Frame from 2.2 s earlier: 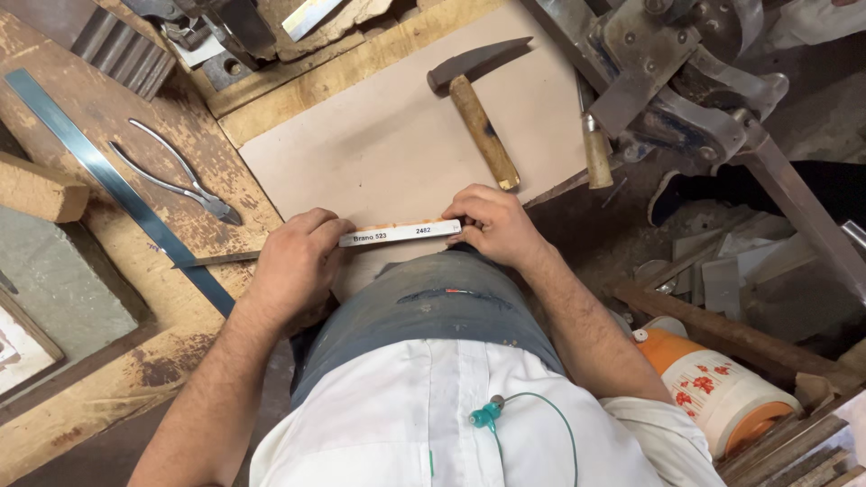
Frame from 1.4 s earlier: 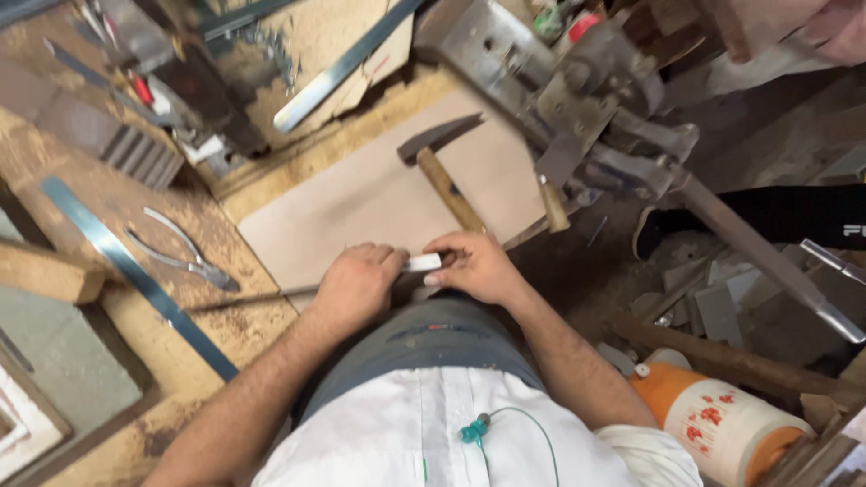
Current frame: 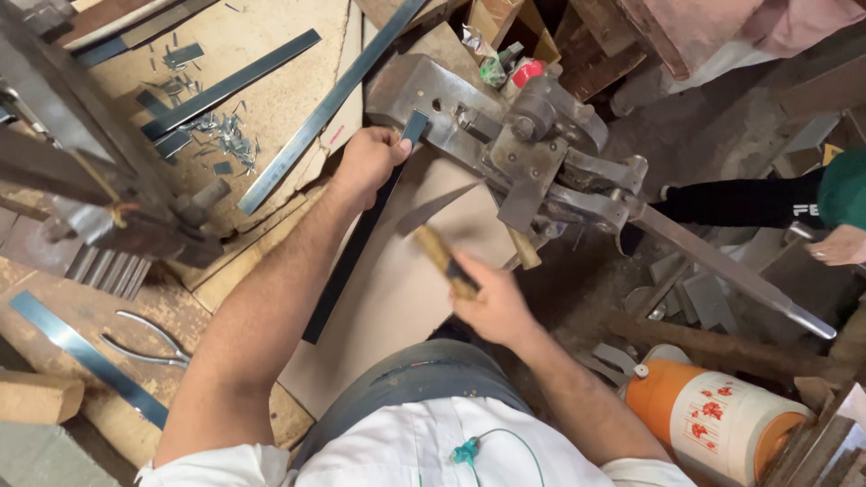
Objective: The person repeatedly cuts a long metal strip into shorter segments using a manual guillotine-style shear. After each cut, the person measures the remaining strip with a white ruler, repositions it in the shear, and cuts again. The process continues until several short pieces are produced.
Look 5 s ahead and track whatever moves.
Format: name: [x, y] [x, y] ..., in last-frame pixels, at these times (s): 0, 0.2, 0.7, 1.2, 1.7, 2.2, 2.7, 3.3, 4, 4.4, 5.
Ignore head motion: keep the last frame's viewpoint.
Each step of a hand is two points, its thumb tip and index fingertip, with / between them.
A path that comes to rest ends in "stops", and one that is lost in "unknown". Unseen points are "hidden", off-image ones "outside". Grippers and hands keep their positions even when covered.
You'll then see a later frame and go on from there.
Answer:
dark blue steel strip: [363, 227] [366, 223] [365, 224] [350, 241] [286, 338] [281, 337] [287, 338] [284, 344] [280, 343] [287, 349] [290, 351]
white labelled wooden ruler block: hidden hidden hidden hidden [328, 296] [322, 302] [319, 304] [320, 303] [304, 313] [298, 324] [298, 328]
hammer with wooden handle: [444, 257] [476, 153] [447, 118] [448, 168] [401, 242] [369, 251] stops
left hand: [411, 143]/[403, 156] [412, 142]/[407, 154] [413, 140]/[406, 149] [398, 157]/[388, 162] [362, 302]/[364, 283] [366, 304]/[370, 281] [368, 307]/[371, 281] [328, 329]/[331, 295] [297, 339]/[298, 320] [288, 361]/[289, 341] [287, 361]/[300, 339]
right hand: [448, 291]/[450, 246] [474, 194]/[495, 145] [457, 163]/[466, 111] [448, 202]/[466, 150] [434, 266]/[427, 238] [402, 288]/[386, 271] [402, 287]/[386, 271] [404, 288]/[389, 275] [400, 289]/[380, 278] stops

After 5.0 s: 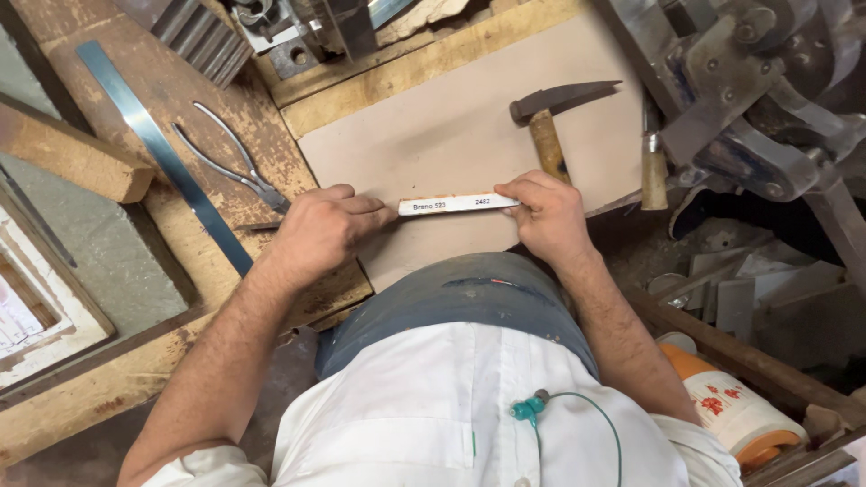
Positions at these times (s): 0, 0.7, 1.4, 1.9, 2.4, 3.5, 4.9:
dark blue steel strip: [379, 219] [469, 122] outside outside outside outside [547, 210]
white labelled wooden ruler block: [457, 204] [544, 186] stops
long steel lever handle of the shear: [850, 246] [850, 246] outside outside outside [828, 359] outside
left hand: [373, 228]/[393, 211] [452, 134]/[476, 119] outside outside outside outside [552, 206]/[578, 200]
right hand: [510, 204]/[500, 189] [751, 243]/[840, 221] [834, 306]/[833, 305] [773, 297]/[787, 287] [796, 321]/[800, 315] [775, 313]/[771, 295] [624, 245]/[620, 224]

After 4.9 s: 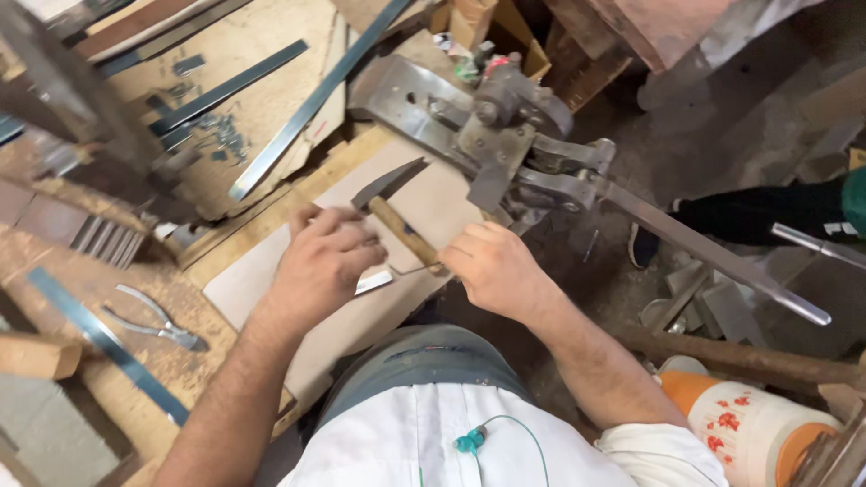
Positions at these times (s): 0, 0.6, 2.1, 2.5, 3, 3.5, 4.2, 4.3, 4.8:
dark blue steel strip: [372, 264] [337, 209] [322, 192] [346, 182] [350, 191] [320, 198] [407, 115] [398, 96] [389, 89]
white labelled wooden ruler block: [352, 289] [352, 289] [369, 229] [352, 235] [360, 249] [367, 251] [310, 265] stops
long steel lever handle of the shear: [714, 254] [714, 254] [714, 254] [714, 254] [714, 254] [714, 254] [696, 264] [689, 264] [707, 260]
left hand: [369, 260]/[382, 248] [357, 263]/[353, 258] [315, 218]/[329, 195] [336, 210]/[348, 185] [341, 213]/[351, 200] [322, 216]/[318, 204] [389, 127]/[401, 113] [384, 108]/[392, 93] [367, 94]/[383, 83]
right hand: [453, 267]/[439, 254] [566, 284]/[592, 258] [381, 259]/[388, 239] [356, 303]/[368, 237] [365, 310]/[372, 248] [378, 307]/[378, 251] [631, 255]/[659, 228] [635, 260]/[664, 247] [664, 266]/[687, 246]

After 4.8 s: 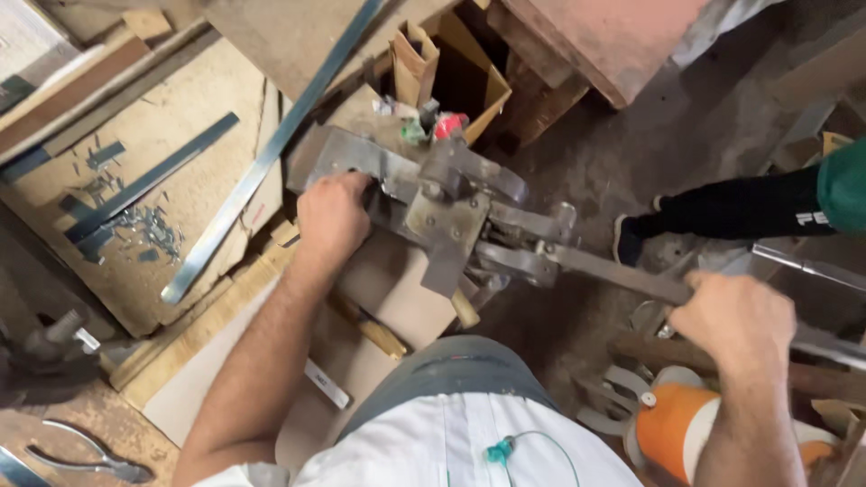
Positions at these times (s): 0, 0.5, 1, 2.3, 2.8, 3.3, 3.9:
dark blue steel strip: [376, 181] [371, 167] [373, 160] [368, 184] [392, 240] [299, 292] [379, 251]
white labelled wooden ruler block: [318, 377] [318, 377] [318, 377] [318, 377] [318, 377] [345, 348] [398, 302]
long steel lever handle of the shear: [710, 303] [697, 300] [703, 294] [701, 327] [712, 327] stops
left hand: [356, 190]/[369, 177] [351, 183]/[364, 171] [352, 184]/[362, 173] [350, 190]/[361, 180] [383, 275]/[379, 257] [303, 319]/[294, 291] [373, 278]/[378, 248]
right hand: [670, 309]/[686, 284] [665, 308]/[669, 299] [673, 307]/[686, 297] [651, 324]/[656, 311] [507, 313]/[518, 290] [371, 377]/[366, 350] [398, 368]/[414, 304]

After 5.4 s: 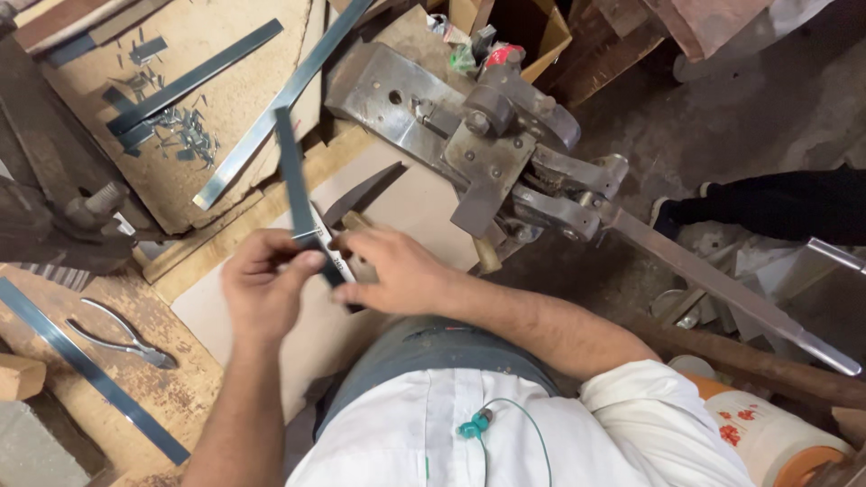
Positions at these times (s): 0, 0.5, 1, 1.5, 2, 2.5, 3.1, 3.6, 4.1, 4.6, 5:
dark blue steel strip: [304, 227] [360, 190] [409, 66] [403, 70] [402, 82] [394, 84] [388, 82] [415, 97] [379, 212] [304, 222] [288, 188]
white labelled wooden ruler block: [332, 250] [319, 209] [319, 209] [319, 209] [319, 209] [319, 209] [319, 209] [319, 209] [319, 209] [353, 211] [362, 217]
long steel lever handle of the shear: [731, 291] [731, 291] [722, 293] [723, 305] [722, 309] [731, 298] [723, 300] [716, 215] stops
left hand: [319, 254]/[301, 244] [354, 220]/[378, 207] [385, 82]/[399, 63] [385, 89]/[394, 80] [378, 93]/[392, 82] [374, 100]/[384, 92] [372, 100]/[378, 94] [398, 110]/[416, 96] [362, 222]/[343, 183] [308, 247]/[303, 239] [284, 205]/[297, 190]
right hand: [340, 293]/[347, 254] [441, 223]/[424, 186] [664, 280]/[692, 280] [666, 299]/[692, 292] [663, 296]/[672, 286] [671, 292]/[674, 283] [669, 289]/[671, 282] [612, 216]/[639, 169] [422, 239]/[420, 229] [360, 259]/[367, 224] [364, 257]/[373, 237]

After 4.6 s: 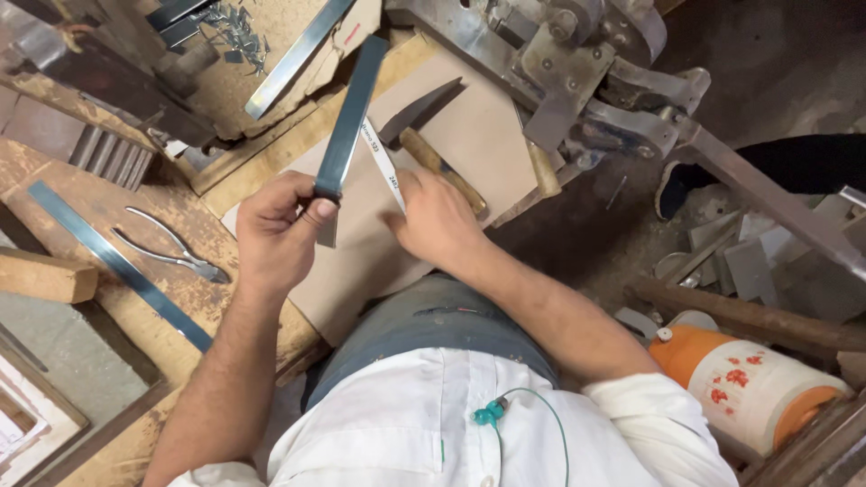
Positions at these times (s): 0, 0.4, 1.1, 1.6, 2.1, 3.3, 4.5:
dark blue steel strip: [333, 173] [318, 134] [358, 114] [349, 119] [374, 81] outside outside
white labelled wooden ruler block: [384, 165] [395, 174] [373, 179] [368, 182] [374, 183] [335, 183] [335, 183]
long steel lever handle of the shear: [785, 207] [785, 207] [785, 207] [785, 207] [785, 207] [789, 267] [796, 286]
left hand: [335, 201]/[331, 192] [313, 154]/[327, 136] [345, 136]/[369, 120] [341, 145]/[347, 132] [373, 125]/[367, 102] [407, 3]/outside [402, 2]/outside
right hand: [386, 216]/[396, 179] [393, 216]/[403, 195] [372, 253]/[387, 175] [380, 256]/[386, 182] [416, 232]/[419, 193] [705, 251]/[716, 234] [713, 257]/[717, 241]

